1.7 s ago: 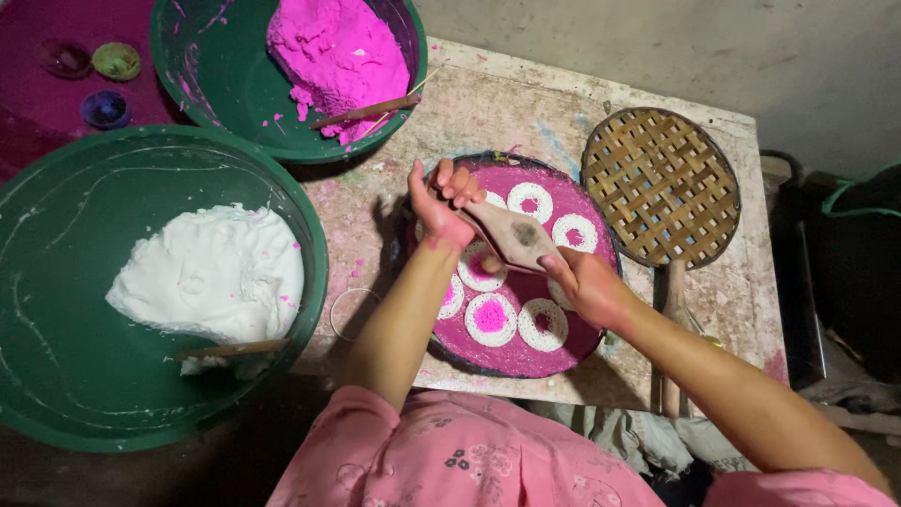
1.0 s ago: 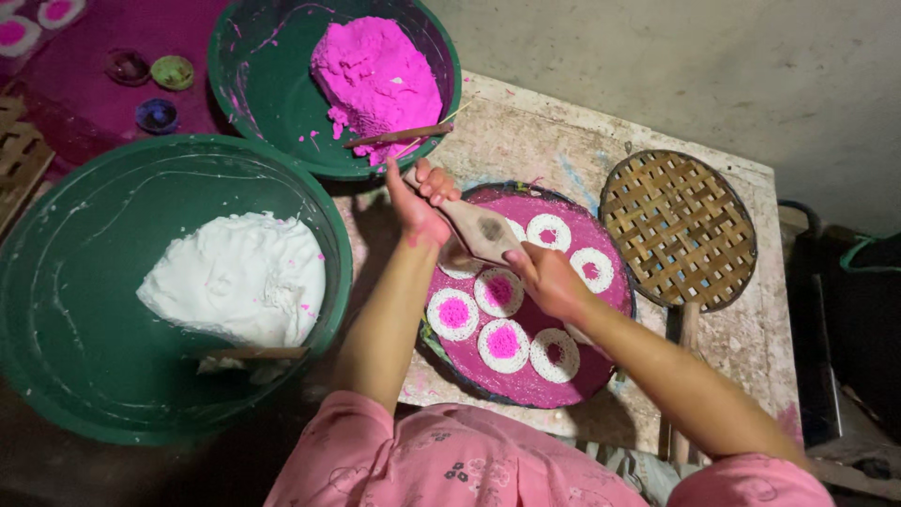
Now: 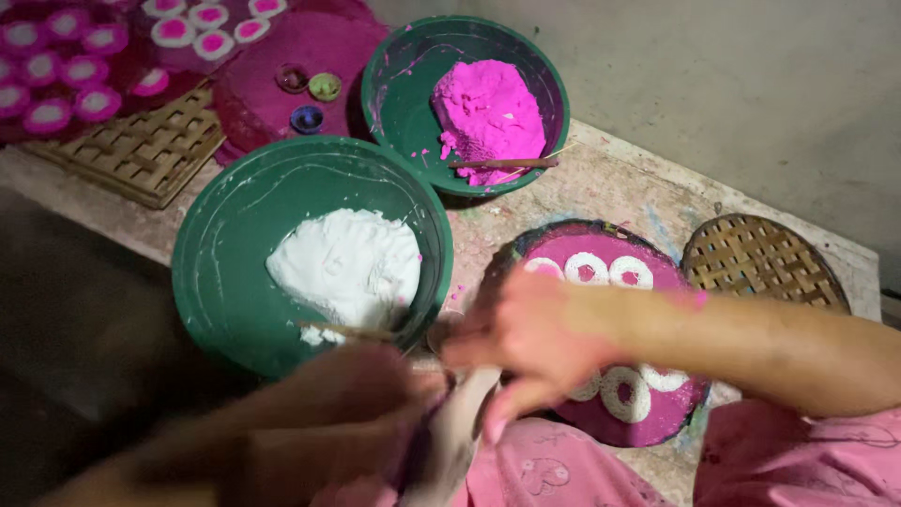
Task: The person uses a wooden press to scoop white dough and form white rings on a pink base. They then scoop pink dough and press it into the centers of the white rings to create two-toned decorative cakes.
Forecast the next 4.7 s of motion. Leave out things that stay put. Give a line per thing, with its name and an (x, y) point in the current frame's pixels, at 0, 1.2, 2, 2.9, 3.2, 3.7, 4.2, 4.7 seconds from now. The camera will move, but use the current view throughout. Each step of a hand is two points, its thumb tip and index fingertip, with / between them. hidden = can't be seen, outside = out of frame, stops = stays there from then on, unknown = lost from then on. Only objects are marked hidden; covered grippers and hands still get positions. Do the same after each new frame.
wooden dough press with pink-stained plunger: (458, 415) (327, 289) (311, 275) (375, 56) (379, 56) (396, 73) (448, 141) (439, 108)
pink-stained wooden spatula: (504, 163) (504, 163) (504, 163) hidden hidden (513, 138) (517, 128) (543, 77)
left hand: (447, 449)/(436, 446) (350, 320)/(351, 326) (339, 313)/(338, 305) (395, 74)/(396, 81) (401, 72)/(397, 79) (415, 81)/(397, 56) (463, 159)/(463, 132) (459, 127)/(459, 94)
right hand: (506, 442)/(493, 365) (528, 292)/(521, 273) (552, 289)/(552, 267) (479, 112)/(479, 111) (463, 130)/(467, 136) (532, 144)/(518, 146) (489, 155)/(474, 131) (507, 98)/(497, 93)

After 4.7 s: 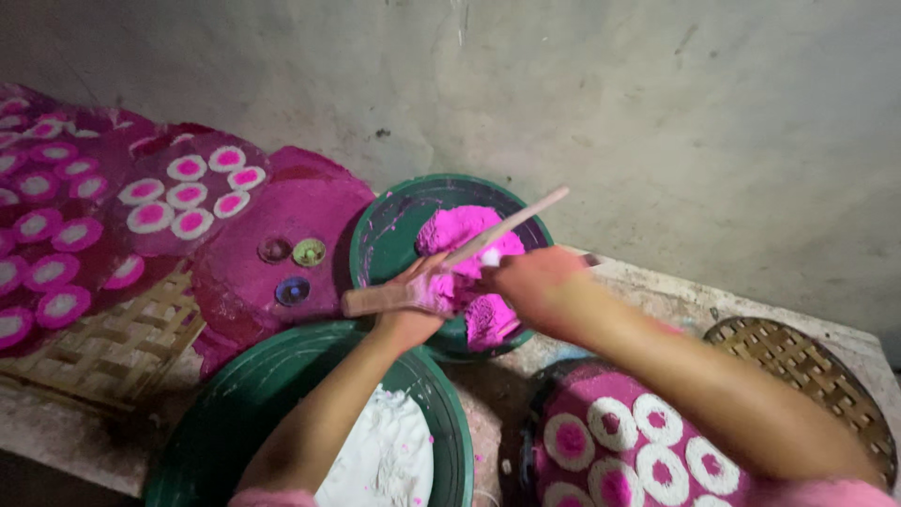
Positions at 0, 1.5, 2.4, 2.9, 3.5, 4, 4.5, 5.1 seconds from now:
wooden dough press with pink-stained plunger: (434, 282) (449, 313) (431, 309) (421, 259) (391, 222) (593, 483) outside outside
round pink cloth with ring cakes: (641, 458) (641, 458) (641, 458) (641, 458) (641, 458) (641, 458) (641, 458) (629, 488)
round dark-rimmed tray with maroon surface: (636, 458) (636, 458) (636, 458) (636, 458) (636, 458) (636, 458) (636, 458) (621, 481)
pink-stained wooden spatula: (542, 265) (534, 321) (530, 312) (468, 311) (493, 264) (499, 283) stops
left hand: (457, 298)/(452, 266) (471, 330)/(469, 282) (456, 324)/(451, 299) (438, 276)/(416, 235) (413, 254)/(412, 258) outside/(554, 448) outside outside
right hand: (509, 287)/(497, 279) (508, 341)/(505, 331) (506, 342)/(505, 343) (488, 337)/(475, 308) (505, 274)/(508, 235) (703, 502)/(780, 399) outside outside

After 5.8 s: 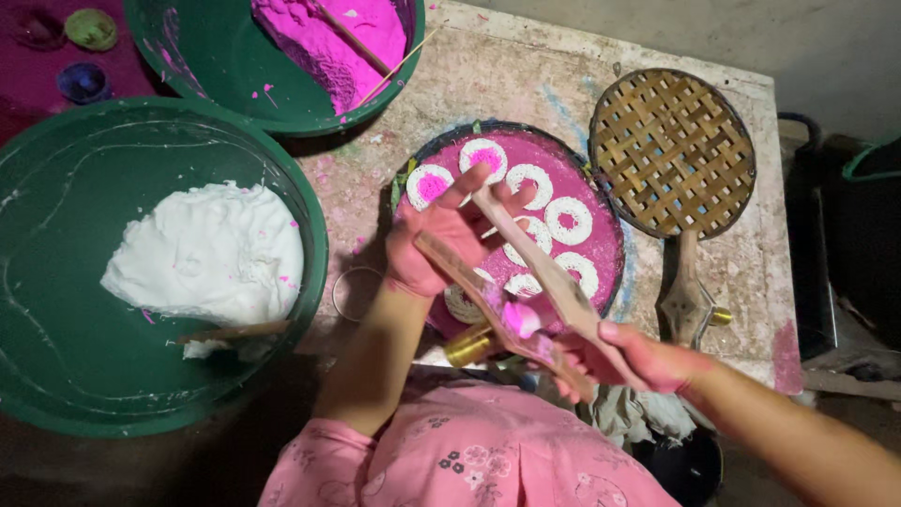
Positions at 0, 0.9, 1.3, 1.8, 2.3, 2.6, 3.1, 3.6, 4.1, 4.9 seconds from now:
wooden dough press with pink-stained plunger: (528, 303) (511, 270) (582, 283) (579, 278) (642, 257) (627, 261) (606, 219) (572, 216) (629, 190) (595, 166)
left hand: (403, 214)/(486, 175) (414, 176)/(432, 184) (492, 191)/(508, 193) (496, 183)/(509, 193) (558, 159)/(572, 167) (554, 163)/(565, 176) (507, 105)/(550, 116) (479, 114)/(502, 140) (550, 77)/(564, 99) (526, 48)/(540, 76)
right hand: (601, 321)/(548, 347) (554, 301)/(542, 311) (628, 319)/(614, 356) (613, 313)/(607, 342) (678, 288)/(661, 326) (658, 290)/(646, 324) (650, 244)/(624, 290) (608, 238)/(600, 273) (666, 214)/(650, 263) (625, 192)/(609, 224)

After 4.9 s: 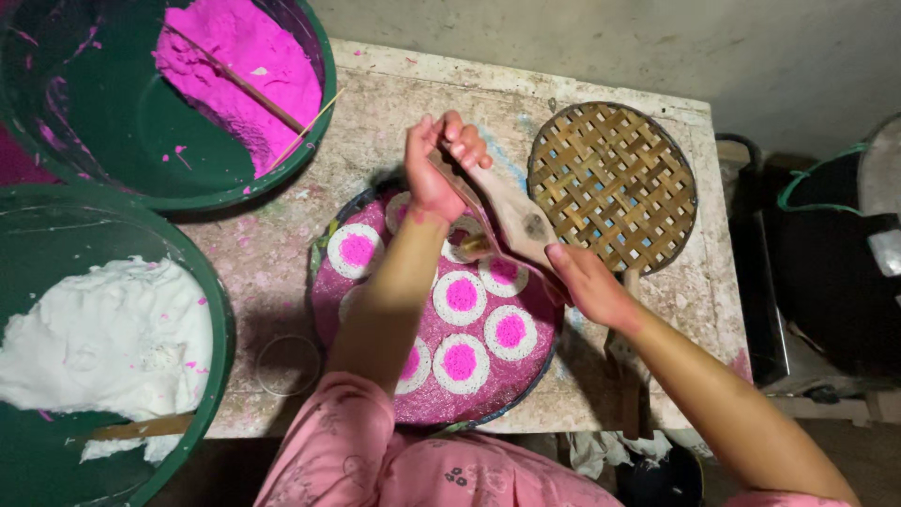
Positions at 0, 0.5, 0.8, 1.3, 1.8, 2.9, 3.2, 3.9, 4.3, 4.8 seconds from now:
wooden dough press with pink-stained plunger: (515, 225) (488, 211) (470, 193) (445, 133) stops
round pink cloth with ring cakes: (442, 303) (442, 303) (442, 303) (442, 303) (442, 310) (576, 232) (659, 177) (640, 187) (688, 167) (677, 167)
round woven bamboo tray: (612, 190) (612, 190) (612, 190) (612, 190) (612, 190) (612, 190) (612, 190) (612, 190) (640, 179) (643, 176)
left hand: (427, 113)/(446, 140) (389, 110)/(409, 138) (352, 79)/(398, 102) (312, 309)/(287, 287) (323, 332)/(309, 311) (476, 179)/(468, 171) (591, 103)/(585, 96) (597, 169)/(558, 175) (630, 185)/(619, 190) (555, 244)/(557, 215)
right hand: (551, 248)/(543, 275) (520, 230)/(526, 248) (508, 214)/(502, 228) (456, 158)/(485, 141) (514, 223)/(513, 214) (647, 180)/(644, 176) (751, 139)/(751, 140) (693, 231)/(691, 246) (737, 213)/(747, 203) (625, 219)/(626, 218)

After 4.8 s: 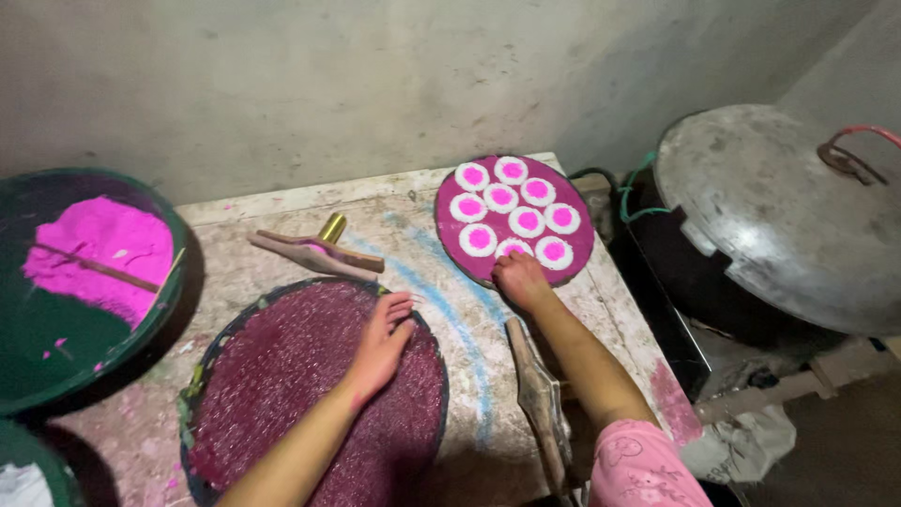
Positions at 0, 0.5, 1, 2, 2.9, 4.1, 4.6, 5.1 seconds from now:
wooden dough press with pink-stained plunger: (318, 255) (318, 255) (318, 255) (318, 255) (283, 207) (238, 494) (83, 435) outside
thin white ring: outside outside outside (285, 470) stops
left hand: (414, 322)/(410, 294) (297, 414)/(289, 386) outside/(170, 500) outside/(271, 493) outside outside outside/(85, 501) outside
right hand: (492, 274)/(494, 274) (493, 283)/(491, 278) (502, 368)/(501, 341) (524, 419)/(569, 385) (293, 245)/(313, 202) (305, 445)/(266, 449) (235, 475)/(215, 460) (174, 329)/(136, 301)

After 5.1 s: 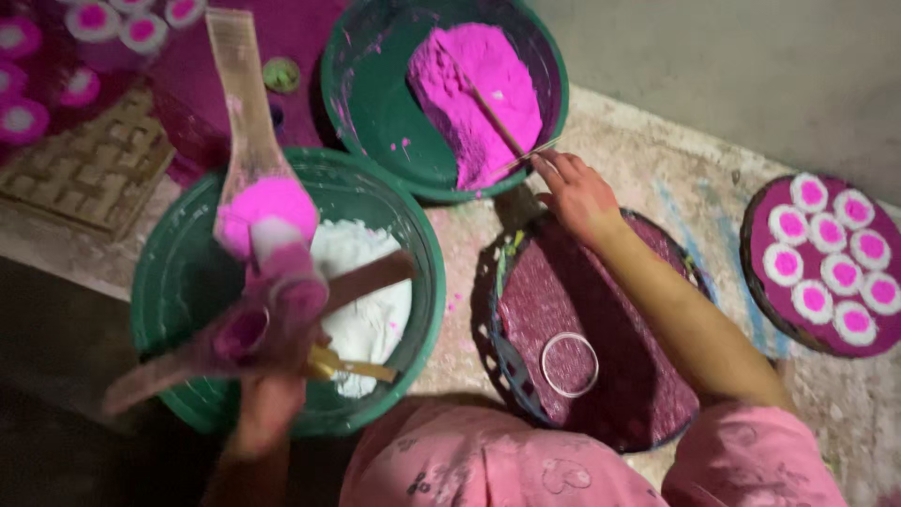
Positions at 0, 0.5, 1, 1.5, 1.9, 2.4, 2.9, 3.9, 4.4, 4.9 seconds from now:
wooden dough press with pink-stained plunger: (260, 296) (248, 293) (301, 203) (364, 37) (362, 35) (348, 49) (351, 42) (359, 51) stops
green basin of pink dough: (443, 87) (457, 103) (516, 126) (516, 128) (495, 126) (480, 115) stops
lump of pink dough: (476, 99) (493, 123) (513, 172) (515, 175) (493, 171) (478, 160) (476, 159) (480, 148) (476, 145) (460, 159)
pink-stained wooden spatula: (493, 118) (493, 118) (493, 118) (493, 118) (493, 118) (498, 122) (464, 127) (531, 119) stops
left hand: (306, 329)/(313, 324) (286, 332)/(285, 316) (328, 255)/(332, 256) (398, 46)/(404, 34) (392, 52)/(399, 40) (378, 62)/(370, 71) (381, 52)/(384, 49) (386, 63)/(383, 57) (387, 52)/(383, 55) (392, 54)/(384, 76)
right hand: (542, 198)/(536, 158) (490, 221)/(499, 192) (512, 167)/(497, 150) (632, 130)/(635, 102) (587, 156)/(614, 124) (464, 172)/(473, 169) (475, 159)/(482, 156) (420, 171)/(405, 138) (389, 141)/(386, 105) (490, 99)/(491, 89)

